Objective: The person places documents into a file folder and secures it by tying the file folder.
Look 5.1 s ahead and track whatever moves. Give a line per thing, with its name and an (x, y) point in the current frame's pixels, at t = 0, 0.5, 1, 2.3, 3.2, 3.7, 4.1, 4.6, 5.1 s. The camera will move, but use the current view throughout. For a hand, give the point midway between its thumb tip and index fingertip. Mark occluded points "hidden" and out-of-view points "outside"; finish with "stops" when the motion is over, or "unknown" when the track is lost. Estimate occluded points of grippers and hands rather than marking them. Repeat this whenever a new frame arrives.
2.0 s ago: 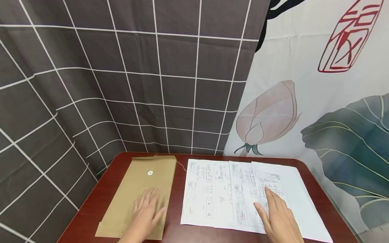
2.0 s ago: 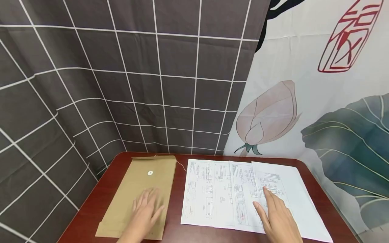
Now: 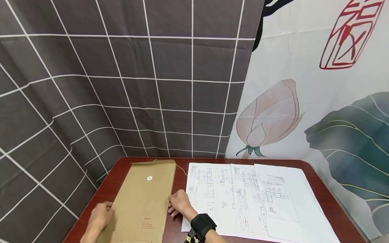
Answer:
brown kraft string-tie file folder: (140, 201) (139, 203) (139, 200) (150, 191) (165, 173) (160, 167) (151, 168) (154, 175) (161, 189)
left hand: (113, 208) (110, 207) (110, 204) (109, 199) (138, 212) (131, 206) (115, 201) (108, 198) (110, 200)
right hand: (170, 203) (167, 205) (169, 205) (184, 184) (195, 173) (192, 178) (210, 161) (212, 163) (207, 183)

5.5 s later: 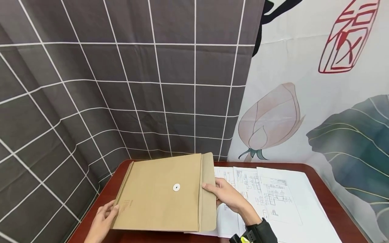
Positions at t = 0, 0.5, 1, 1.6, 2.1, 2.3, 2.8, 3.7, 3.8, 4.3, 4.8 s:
brown kraft string-tie file folder: (163, 193) (163, 195) (163, 195) (160, 195) (157, 198) (154, 200) (150, 201) (138, 201) (138, 201) (135, 202) (135, 202)
left hand: (117, 205) (120, 204) (124, 200) (190, 203) (183, 195) (176, 192) (173, 194) (171, 200) (172, 201) (189, 191) (237, 190)
right hand: (204, 188) (205, 191) (201, 191) (197, 193) (194, 196) (199, 202) (195, 203) (212, 201) (214, 201) (238, 192) (283, 181)

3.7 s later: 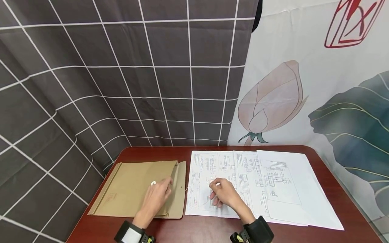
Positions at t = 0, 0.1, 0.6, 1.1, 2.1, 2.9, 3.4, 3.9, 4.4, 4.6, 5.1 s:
left hand: (171, 187) (172, 187) (188, 178) (236, 176) (269, 182) (273, 187) (269, 184) (269, 184) (270, 180) (270, 179) (267, 175)
right hand: (212, 187) (214, 186) (238, 177) (283, 166) (339, 201) (335, 199) (326, 199) (322, 198) (324, 196) (323, 195) (320, 191)

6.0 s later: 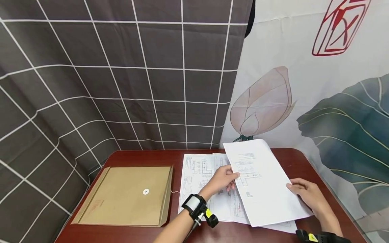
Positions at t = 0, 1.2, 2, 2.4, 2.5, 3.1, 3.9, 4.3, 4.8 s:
white sheet with a small technical drawing: (263, 182) (219, 192) (208, 207) (201, 197) (199, 194) (201, 192) (215, 183) (214, 185) (207, 188)
left hand: (242, 174) (189, 198) (175, 198) (165, 189) (162, 188) (162, 191) (168, 209) (167, 204) (164, 202)
right hand: (292, 183) (244, 183) (234, 193) (248, 172) (252, 167) (246, 171) (259, 169) (256, 171) (246, 172)

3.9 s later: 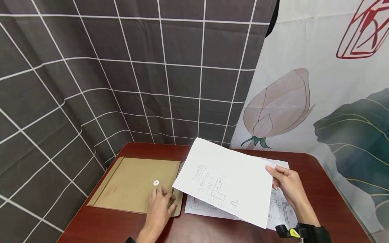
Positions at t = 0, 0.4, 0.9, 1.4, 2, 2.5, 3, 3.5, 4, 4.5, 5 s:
white sheet with a small technical drawing: (226, 181) (225, 183) (217, 186) (209, 188) (208, 187) (203, 188) (192, 187) (182, 186) (178, 185) stops
left hand: (177, 203) (177, 198) stops
right hand: (271, 172) (268, 173) (258, 174) (243, 172) (242, 172) (239, 173) (228, 172) (218, 170) (208, 168) (201, 168) (197, 169)

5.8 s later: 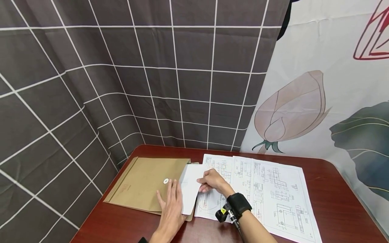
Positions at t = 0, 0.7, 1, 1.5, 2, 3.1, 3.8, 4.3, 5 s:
white sheet with a small technical drawing: (186, 188) (186, 187) (186, 186) (186, 185) (184, 179) hidden hidden hidden hidden
left hand: (185, 201) (186, 201) (187, 200) (187, 200) (188, 200) (188, 200) (227, 198) (260, 198) (266, 189)
right hand: (203, 181) (198, 181) (196, 181) (194, 180) (186, 182) (185, 184) (232, 165) unknown

